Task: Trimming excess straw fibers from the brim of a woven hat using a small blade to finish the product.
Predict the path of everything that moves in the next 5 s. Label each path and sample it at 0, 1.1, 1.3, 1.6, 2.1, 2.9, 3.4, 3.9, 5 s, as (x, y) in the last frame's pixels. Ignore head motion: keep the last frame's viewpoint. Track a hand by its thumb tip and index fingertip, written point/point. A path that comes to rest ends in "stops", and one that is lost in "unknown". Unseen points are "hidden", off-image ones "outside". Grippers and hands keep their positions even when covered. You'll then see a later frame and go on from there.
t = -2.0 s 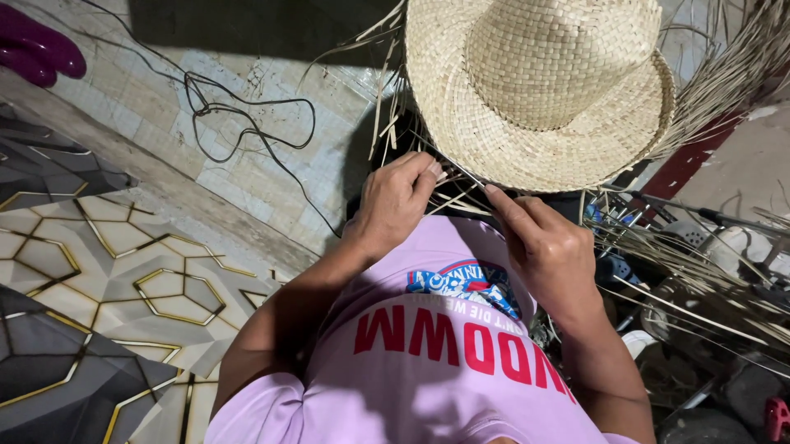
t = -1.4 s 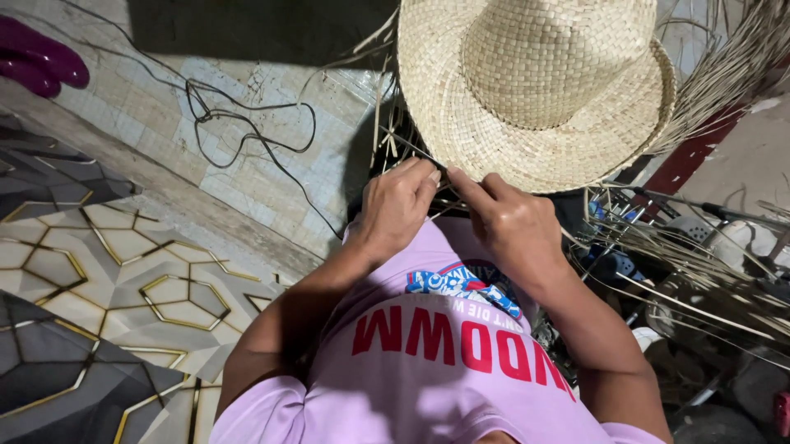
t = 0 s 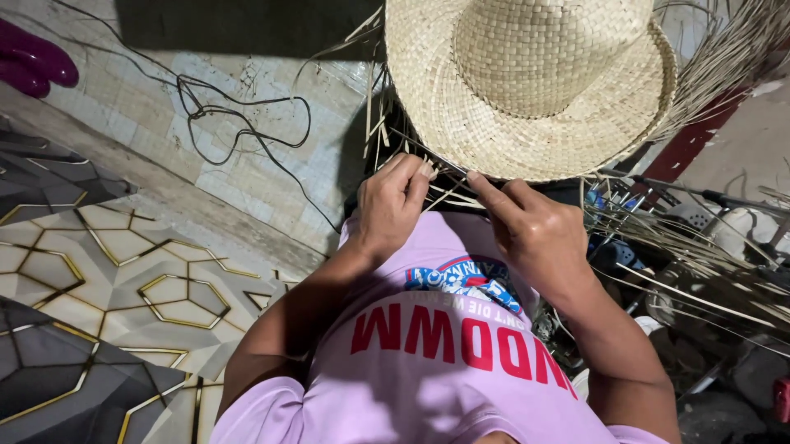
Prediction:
knife with purple handle: (464, 173) (472, 174) (471, 174) (486, 168) (467, 179) (462, 184) (473, 166) (481, 175) (439, 176)
left hand: (422, 170)/(425, 184) (426, 162)/(430, 172) (430, 160)/(431, 171) (431, 170)/(436, 184) (429, 173)/(435, 184) (424, 176)/(422, 189) (391, 152)/(401, 162) (429, 162)/(432, 168) (440, 187)/(438, 196)
right hand: (498, 199)/(472, 182) (496, 201)/(477, 182) (495, 199)/(476, 182) (509, 196)/(497, 177) (496, 205)/(479, 187) (488, 215)/(465, 190) (493, 212)/(480, 178) (513, 201)/(491, 184) (477, 208)/(454, 182)

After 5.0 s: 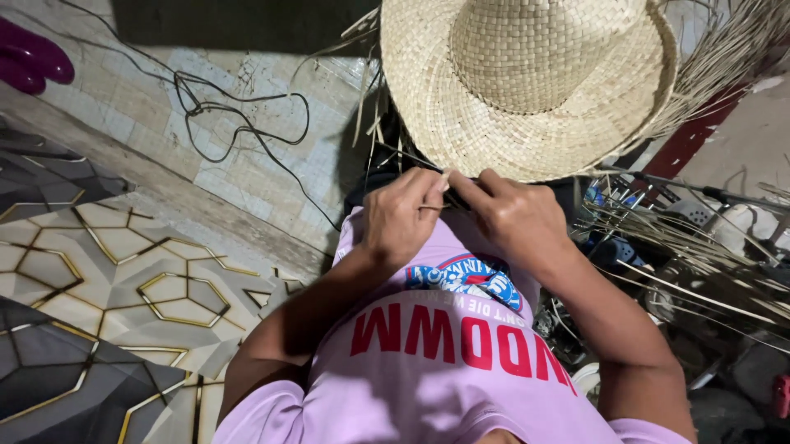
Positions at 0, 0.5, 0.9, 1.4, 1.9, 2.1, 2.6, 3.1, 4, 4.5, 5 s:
knife with purple handle: (439, 169) (491, 165) (516, 151) (546, 141) (568, 125) (569, 123) (525, 154) (478, 179) (438, 188) (608, 142) (644, 118)
bunch of straw trimmings: hidden (437, 176) (352, 151) hidden hidden hidden hidden hidden hidden hidden hidden
left hand: (440, 180)/(438, 188) (437, 172)/(437, 181) (329, 97)/(344, 99) outside outside (417, 106)/(416, 131) (459, 161)/(461, 162) (435, 176)/(445, 181) (431, 176)/(440, 178) (351, 101)/(356, 110) unknown
right hand: (478, 201)/(455, 175) (521, 187)/(501, 170) (543, 175)/(532, 159) (567, 176)/(564, 147) (582, 165)/(590, 135) (583, 164)/(592, 134) (544, 179)/(545, 158) (511, 198)/(492, 186) (469, 218)/(455, 192) (601, 168)/(610, 142) (603, 151)/(614, 135)

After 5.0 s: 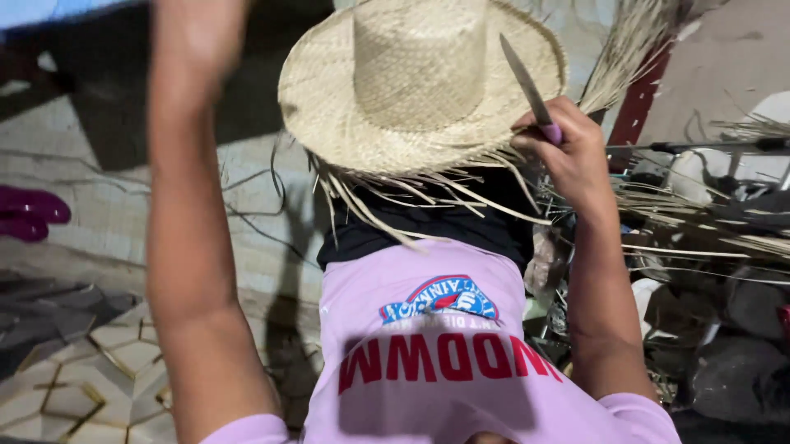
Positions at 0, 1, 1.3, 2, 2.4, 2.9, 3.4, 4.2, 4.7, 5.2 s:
woven straw hat: (422, 76) (469, 29) (471, 50) (411, 74) (411, 79) (419, 83) (417, 82) (429, 77) (432, 74) (429, 69)
knife with purple handle: (537, 105) (684, 117) (607, 108) (566, 124) (476, 176) (487, 140) (508, 145) (452, 174) stops
right hand: (514, 142)/(518, 126) (599, 138)/(604, 129) (568, 148)/(573, 138) (532, 147)/(542, 123) (469, 186)/(464, 168) (472, 178)/(477, 178) (489, 173)/(494, 180) (465, 195)/(466, 138) (463, 190)/(449, 151) (462, 186)/(451, 150)

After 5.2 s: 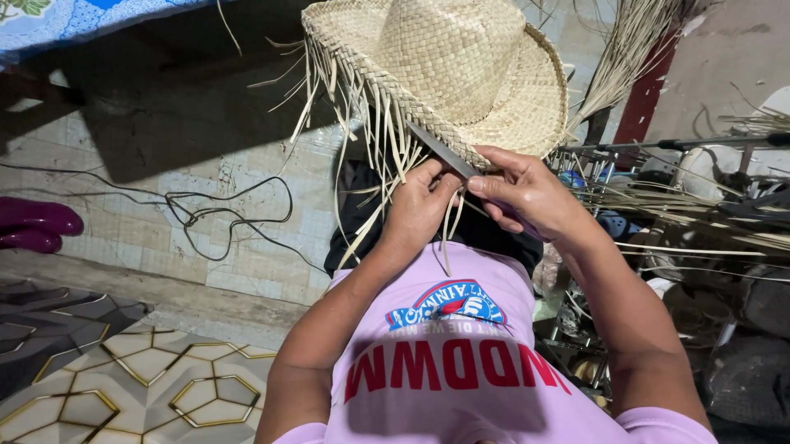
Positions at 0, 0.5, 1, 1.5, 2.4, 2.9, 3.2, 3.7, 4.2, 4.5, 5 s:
woven straw hat: (442, 68) (440, 67) (446, 63) (443, 70) (445, 85) (446, 72) (447, 66) (447, 67) (440, 67) stops
knife with purple handle: (467, 170) (463, 162) (465, 163) (502, 208) (515, 232) (520, 207) (518, 170) (520, 163) (512, 164) stops
bunch of straw trimmings: hidden hidden (437, 222) (358, 182) outside hidden hidden hidden hidden hidden hidden
left hand: (457, 177)/(467, 171) (457, 173)/(465, 177) (453, 167)/(462, 190) (331, 114)/(350, 130) outside outside/(322, 1) (426, 117)/(443, 128) (432, 153)/(439, 163) (429, 161)/(418, 148) (423, 162)/(430, 158) (427, 155)/(436, 155)
right hand: (477, 185)/(465, 149) (472, 178)/(464, 139) (474, 179)/(468, 145) (490, 180)/(484, 152) (495, 204)/(477, 178) (505, 182)/(485, 159) (527, 165)/(495, 148) (527, 158)/(496, 143) (520, 159)/(492, 145) stops

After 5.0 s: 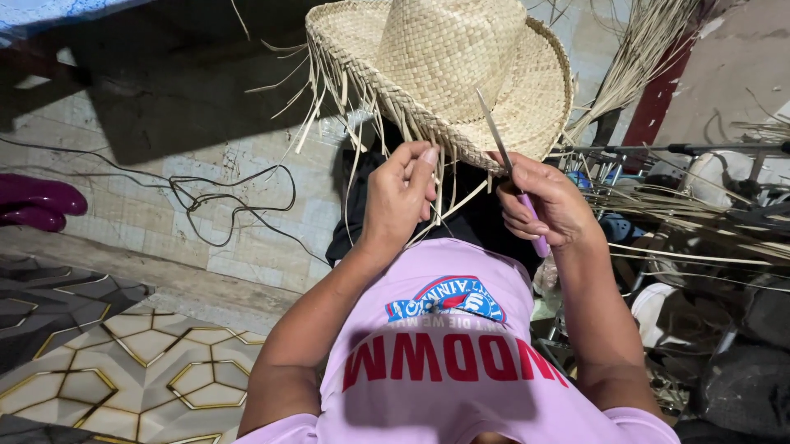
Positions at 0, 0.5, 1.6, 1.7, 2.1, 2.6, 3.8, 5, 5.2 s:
knife with purple handle: (511, 173) (509, 172) (475, 168) (471, 165) (466, 163) (467, 159) (467, 165) (504, 207) (509, 209)
left hand: (429, 157)/(439, 157) (440, 162)/(446, 171) (446, 164)/(445, 164) (449, 167)/(446, 168) (451, 165)/(453, 153) (453, 165)/(455, 155) (456, 174)/(450, 188) (425, 151)/(442, 155) (430, 158)/(441, 161)
right hand: (519, 168)/(492, 151) (518, 172)/(492, 155) (484, 183)/(471, 136) (478, 180)/(466, 136) (476, 174)/(460, 137) (476, 171)/(466, 136) (475, 176)/(465, 143) (490, 180)/(474, 156) (493, 183)/(476, 158)

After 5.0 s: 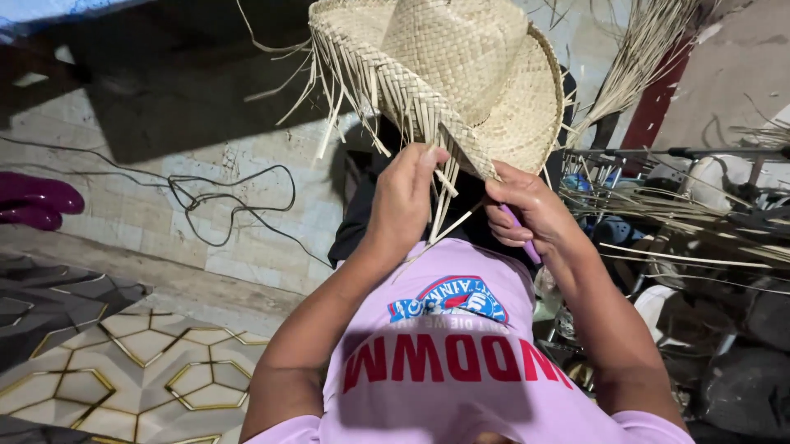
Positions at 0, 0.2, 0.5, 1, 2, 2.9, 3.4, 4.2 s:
woven straw hat: (444, 68) (447, 69) (447, 72) (450, 73) (444, 74) (444, 84) (454, 76) (451, 74)
knife with purple handle: (506, 212) (511, 214) (511, 215) (493, 201) (498, 212) (516, 188) (519, 178) (508, 174)
left hand: (430, 156)/(446, 160) (435, 163)/(445, 166) (451, 168)/(459, 177) (453, 170)/(457, 171) (412, 162)/(428, 174) outside outside/(275, 19) (431, 170)/(446, 169)
right hand: (492, 185)/(477, 161) (496, 188)/(478, 163) (493, 191)/(476, 164) (488, 188)/(475, 160) (489, 179)/(479, 155) (525, 205)/(510, 168) (528, 189)/(510, 152) (517, 184)/(499, 155)

